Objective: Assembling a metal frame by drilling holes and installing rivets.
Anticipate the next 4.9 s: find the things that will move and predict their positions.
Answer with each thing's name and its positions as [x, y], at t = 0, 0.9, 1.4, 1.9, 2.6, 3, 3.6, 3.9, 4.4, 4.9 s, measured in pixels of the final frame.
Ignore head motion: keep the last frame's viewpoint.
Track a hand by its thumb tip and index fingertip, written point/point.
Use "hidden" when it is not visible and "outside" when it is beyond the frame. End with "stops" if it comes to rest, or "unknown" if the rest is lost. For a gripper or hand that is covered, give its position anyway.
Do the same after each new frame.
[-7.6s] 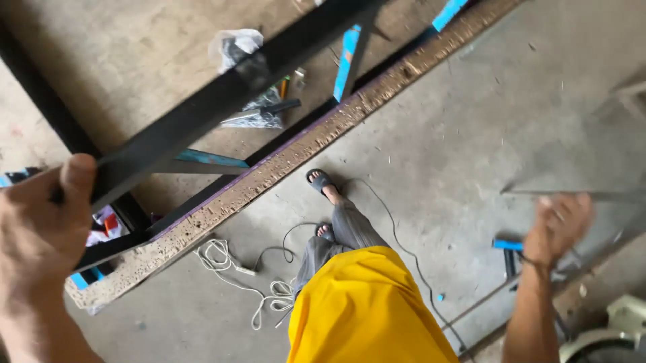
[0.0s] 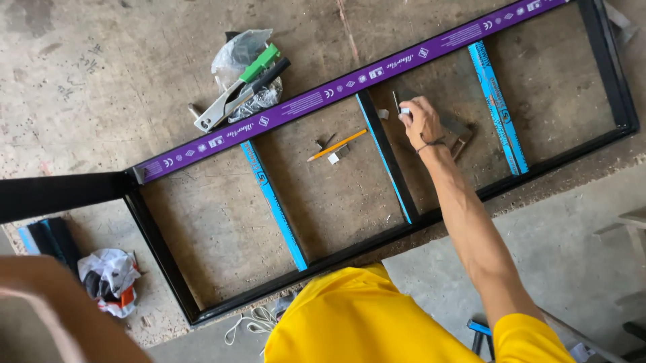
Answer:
small silver angle brackets: [405, 111] [390, 113] [308, 209] [245, 211] stops
small silver angle brackets: [336, 156] [303, 191] [282, 213] [241, 225] stops
left hand: [34, 254]/[29, 250] [338, 157]/[342, 154] [291, 211]/[290, 209] [236, 240]/[228, 227] [295, 228]/[272, 202] [300, 227]/[275, 202] [305, 247]/[282, 228] stops
right hand: [403, 115]/[399, 108] [389, 114]/[390, 105] [307, 213]/[304, 204] [335, 185]/[341, 165] [384, 152]/[394, 137] [385, 155]/[396, 138] [398, 188]/[409, 186] [399, 185]/[409, 171] [379, 135]/[374, 109] [380, 135]/[376, 109]

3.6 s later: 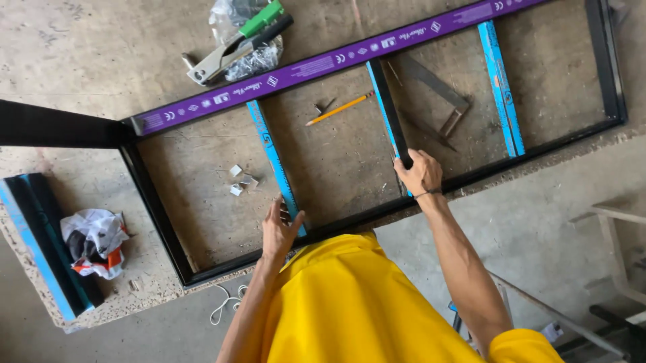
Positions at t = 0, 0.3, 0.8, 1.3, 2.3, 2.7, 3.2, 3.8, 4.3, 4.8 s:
black crossbar with blue film on its side: [393, 126] [393, 129] [396, 129] [396, 129] [405, 160] stops
left hand: [302, 213]/[279, 194] [304, 213]/[281, 194] [303, 212]/[281, 195] [305, 212]/[283, 194] [305, 251]/[302, 221] [306, 247]/[309, 224] [308, 232]/[299, 225] [306, 230]/[297, 230] [303, 236]/[305, 230] [298, 231]/[298, 231]
right hand: [395, 160]/[405, 158] [397, 155]/[407, 142] [379, 104]/[376, 78] [381, 104]/[378, 77] [322, 238]/[322, 227] [384, 281]/[391, 268] [340, 238]/[339, 230] [309, 223]/[310, 221] [309, 223]/[308, 225] [311, 225]/[308, 227]

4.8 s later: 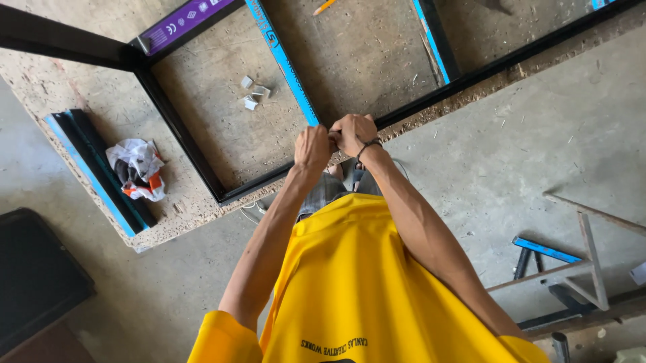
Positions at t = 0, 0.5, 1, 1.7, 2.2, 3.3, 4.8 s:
dark gray corded electric drill: hidden hidden hidden hidden hidden outside [392, 121]
black crossbar with blue film: [283, 61] [283, 61] [287, 68] [295, 72] [302, 72] stops
strip of blue protective film: [283, 61] [285, 59] [267, 38] [105, 251] [256, 208] hidden hidden
left hand: [321, 143]/[322, 144] [325, 141]/[323, 135] [247, 16]/[247, 21] [71, 231]/[90, 250] [254, 239]/[253, 234] [345, 136]/[346, 98] [334, 153]/[331, 107]
right hand: [333, 134]/[331, 136] [326, 135]/[330, 132] [303, 115]/[316, 104] [315, 116]/[331, 116] [384, 112]/[388, 102] outside [380, 155]/[392, 107]

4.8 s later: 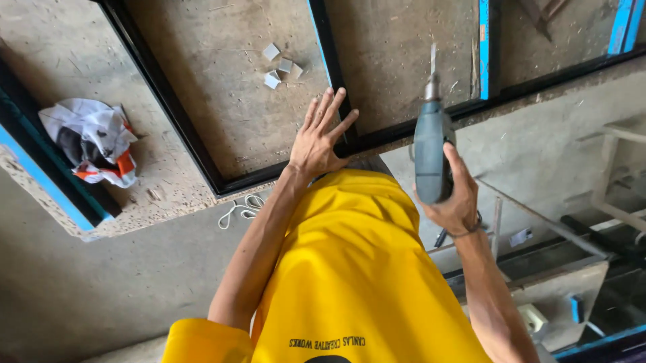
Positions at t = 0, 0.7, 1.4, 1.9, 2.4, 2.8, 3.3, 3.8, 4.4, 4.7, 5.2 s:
dark gray corded electric drill: [433, 146] [435, 188] [432, 188] [439, 190] [435, 186] [413, 179] [405, 184] [397, 173] [384, 176] stops
right hand: [419, 183]/[452, 143] [442, 230]/[442, 171] [435, 234]/[441, 170] [444, 227]/[450, 172] [446, 221]/[446, 167] [423, 218]/[422, 164] [412, 223]/[414, 169] [393, 200]/[407, 156] [386, 206]/[388, 152] stops

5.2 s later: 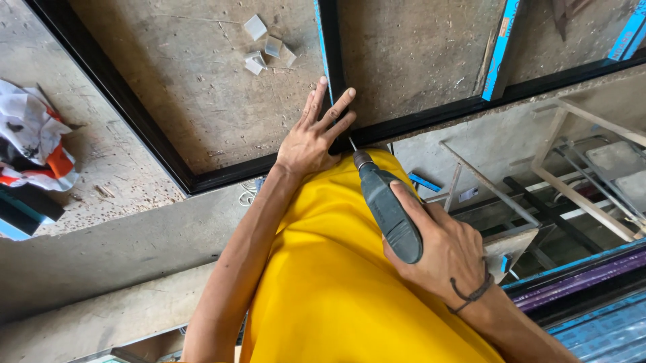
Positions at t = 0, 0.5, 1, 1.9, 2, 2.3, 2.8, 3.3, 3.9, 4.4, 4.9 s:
dark gray corded electric drill: [389, 209] [386, 208] [387, 209] [387, 207] [388, 208] [388, 205] [389, 205] [388, 205] [388, 204] [391, 205] [409, 213]
left hand: [334, 154]/[355, 114] [335, 153]/[355, 114] [336, 157]/[356, 114] [338, 151]/[356, 115] [338, 153]/[356, 115] [342, 151]/[356, 114] [340, 149]/[356, 113] [354, 148]/[356, 112] [346, 147]/[354, 115] [341, 151]/[356, 112] [337, 151]/[352, 114]
right hand: [387, 241]/[397, 180] [388, 241]/[391, 182] [395, 244]/[387, 184] [395, 246]/[385, 182] [397, 248]/[386, 181] [407, 257]/[383, 182] [399, 239]/[384, 180] [380, 238]/[384, 177] [387, 246]/[387, 177] [394, 243]/[393, 175] [406, 247]/[413, 191]

